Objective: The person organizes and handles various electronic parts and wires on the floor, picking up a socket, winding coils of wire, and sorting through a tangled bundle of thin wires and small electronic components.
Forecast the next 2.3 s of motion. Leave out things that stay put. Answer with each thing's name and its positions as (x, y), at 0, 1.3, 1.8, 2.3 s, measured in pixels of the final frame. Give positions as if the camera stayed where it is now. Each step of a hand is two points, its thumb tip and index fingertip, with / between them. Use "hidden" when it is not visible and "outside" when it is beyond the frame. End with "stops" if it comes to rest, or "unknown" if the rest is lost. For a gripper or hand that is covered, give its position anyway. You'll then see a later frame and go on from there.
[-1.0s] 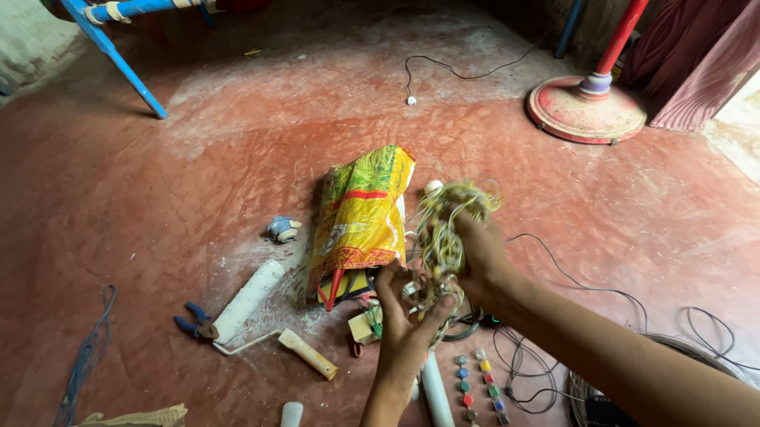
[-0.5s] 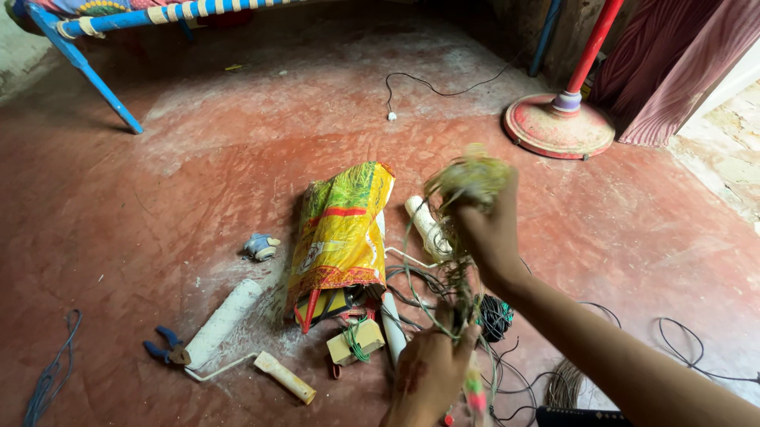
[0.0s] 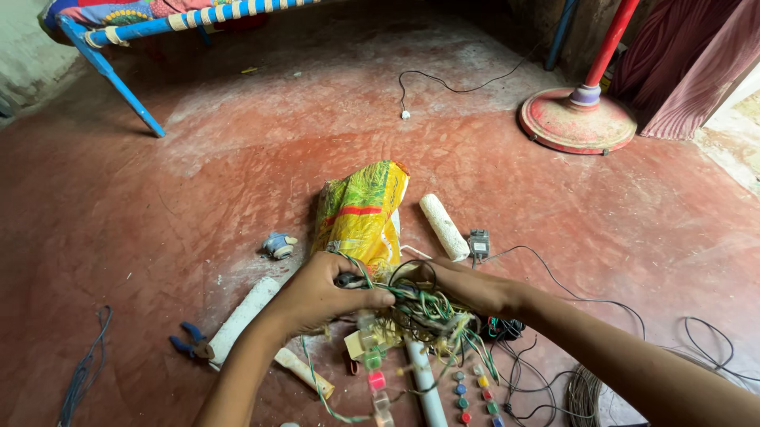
tangled bundle of thin wires and small components: (418, 308) (399, 291) (421, 218) (420, 314)
left hand: (387, 305)/(380, 298) (386, 303)/(388, 290) (450, 312)/(437, 301) (413, 339)/(378, 276)
right hand: (407, 285)/(395, 267) (413, 317)/(416, 257) (419, 241)/(425, 215) (420, 330)/(390, 290)

